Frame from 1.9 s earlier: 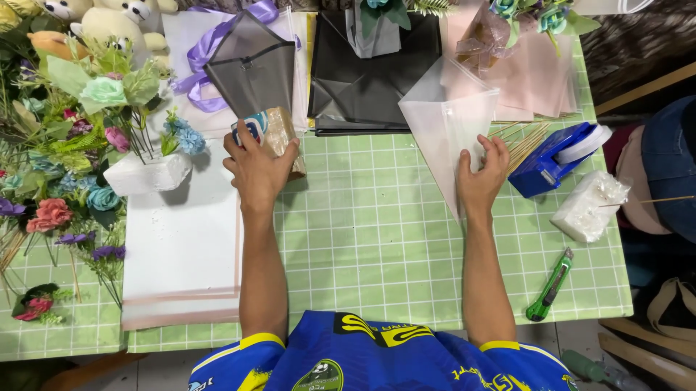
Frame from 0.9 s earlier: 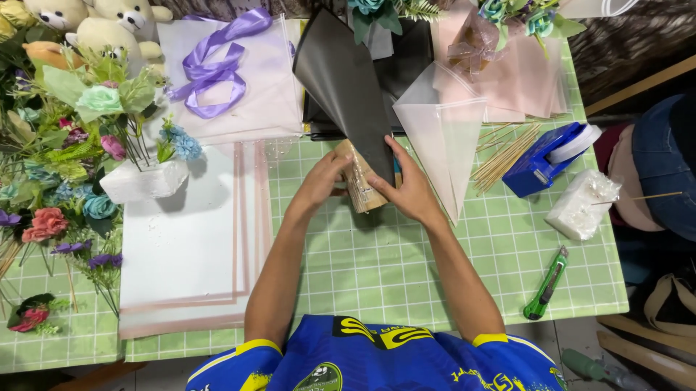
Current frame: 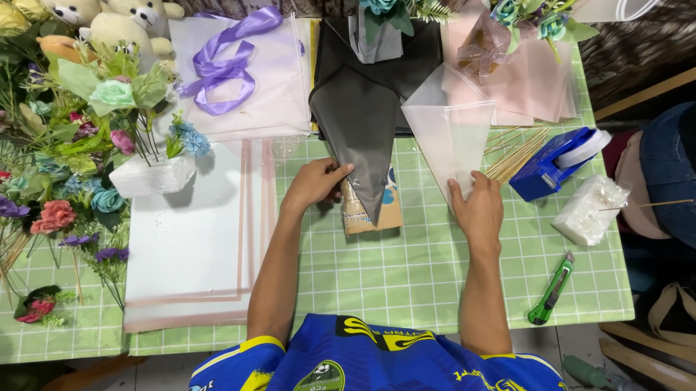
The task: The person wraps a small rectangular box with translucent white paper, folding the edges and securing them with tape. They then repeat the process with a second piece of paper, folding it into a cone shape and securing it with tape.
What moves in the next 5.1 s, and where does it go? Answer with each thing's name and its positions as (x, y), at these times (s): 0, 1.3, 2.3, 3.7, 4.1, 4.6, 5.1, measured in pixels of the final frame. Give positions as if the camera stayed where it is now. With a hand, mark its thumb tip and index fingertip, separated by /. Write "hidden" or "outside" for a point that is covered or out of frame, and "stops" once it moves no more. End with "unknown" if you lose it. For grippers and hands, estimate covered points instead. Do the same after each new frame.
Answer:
translucent white paper cone: (449, 131) (388, 121) (353, 129) (354, 129) stops
left hand: (353, 166)/(342, 178) (355, 155)/(350, 150) (351, 172)/(335, 148) (350, 180)/(343, 159) (352, 176)/(343, 159) (352, 172)/(347, 162) (342, 147)/(338, 140)
right hand: (452, 182)/(474, 174) (430, 210)/(424, 201) (369, 220)/(373, 205) (375, 215)/(374, 203) (377, 216)/(375, 204) (379, 220)/(372, 209) (378, 220)/(370, 208)

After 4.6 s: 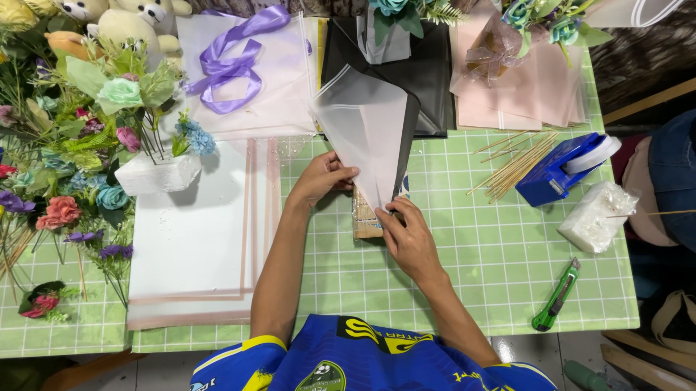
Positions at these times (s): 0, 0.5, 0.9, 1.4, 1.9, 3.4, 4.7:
left hand: (358, 173)/(353, 163) (348, 147)/(344, 140) (346, 150)/(336, 130) (340, 140)/(332, 128) (344, 134)/(321, 124) (371, 203)/(370, 190) (373, 202)/(370, 183)

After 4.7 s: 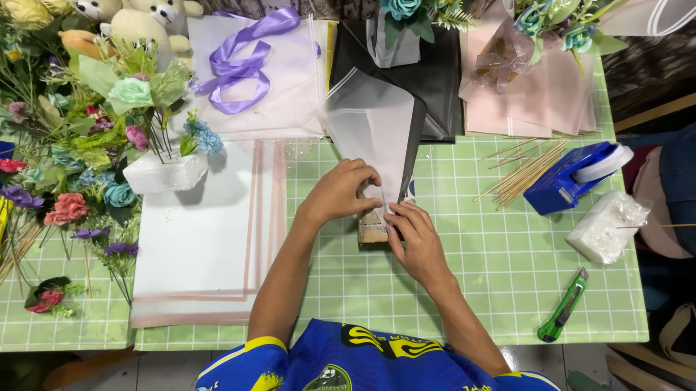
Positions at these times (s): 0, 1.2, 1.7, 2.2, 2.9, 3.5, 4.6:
left hand: (379, 205)/(376, 186) (373, 201)/(356, 179) (353, 160)/(334, 151) (356, 164)/(341, 151) (358, 161)/(344, 151) (357, 163)/(343, 152) (352, 159)/(345, 152)

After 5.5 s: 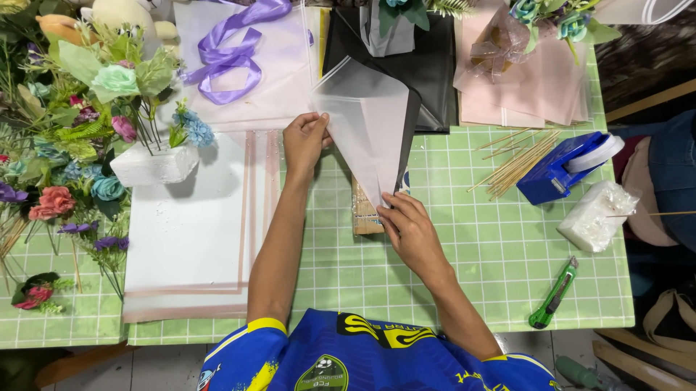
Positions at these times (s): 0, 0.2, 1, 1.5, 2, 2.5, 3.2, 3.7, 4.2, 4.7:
left hand: (327, 115)/(323, 115) (324, 112)/(322, 113) (329, 124)/(320, 122) (352, 139)/(343, 136) (376, 204)/(376, 194) (377, 203)/(389, 182) (379, 205)/(394, 174) (380, 210)/(390, 177) (381, 207)/(388, 180) (382, 206)/(393, 174)
right hand: (379, 219)/(377, 208) (380, 218)/(376, 207) (380, 218)/(377, 208) (381, 217)/(377, 207) (380, 218)/(380, 208) (381, 219)/(389, 217) (569, 183)/(565, 191) (583, 179)/(576, 184) (571, 181)/(584, 187) (546, 198)/(544, 198)

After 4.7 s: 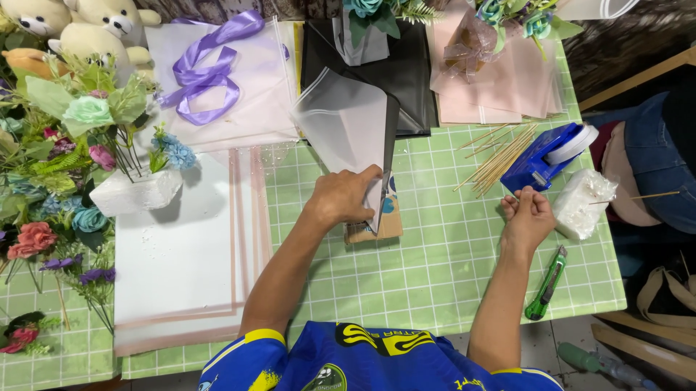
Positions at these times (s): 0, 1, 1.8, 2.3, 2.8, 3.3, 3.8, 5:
left hand: (369, 213)/(377, 180) (370, 214)/(378, 178) (370, 214)/(376, 180) (369, 213)/(375, 179) (368, 213)/(375, 181) (368, 215)/(376, 182) (369, 214)/(377, 182) (367, 215)/(361, 192)
right hand: (528, 190)/(526, 190) (389, 193)/(387, 198) (375, 193)/(387, 203) (377, 193)/(398, 211) (382, 197)/(399, 209) (391, 208)/(399, 212) (389, 196)/(382, 189) (546, 174)/(546, 174)

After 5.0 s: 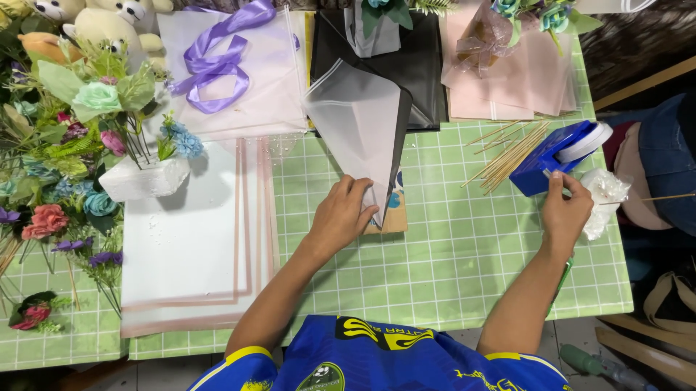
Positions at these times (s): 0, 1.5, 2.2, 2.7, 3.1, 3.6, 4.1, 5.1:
left hand: (375, 208)/(369, 185) (376, 207)/(345, 180) (378, 206)/(349, 173) stops
right hand: (558, 172)/(558, 172) (545, 183)/(542, 185) (523, 185)/(526, 186) (432, 166)/(431, 163) (369, 185)/(369, 184) (358, 188)/(360, 188) (359, 191)/(360, 190) (357, 188)/(350, 178)

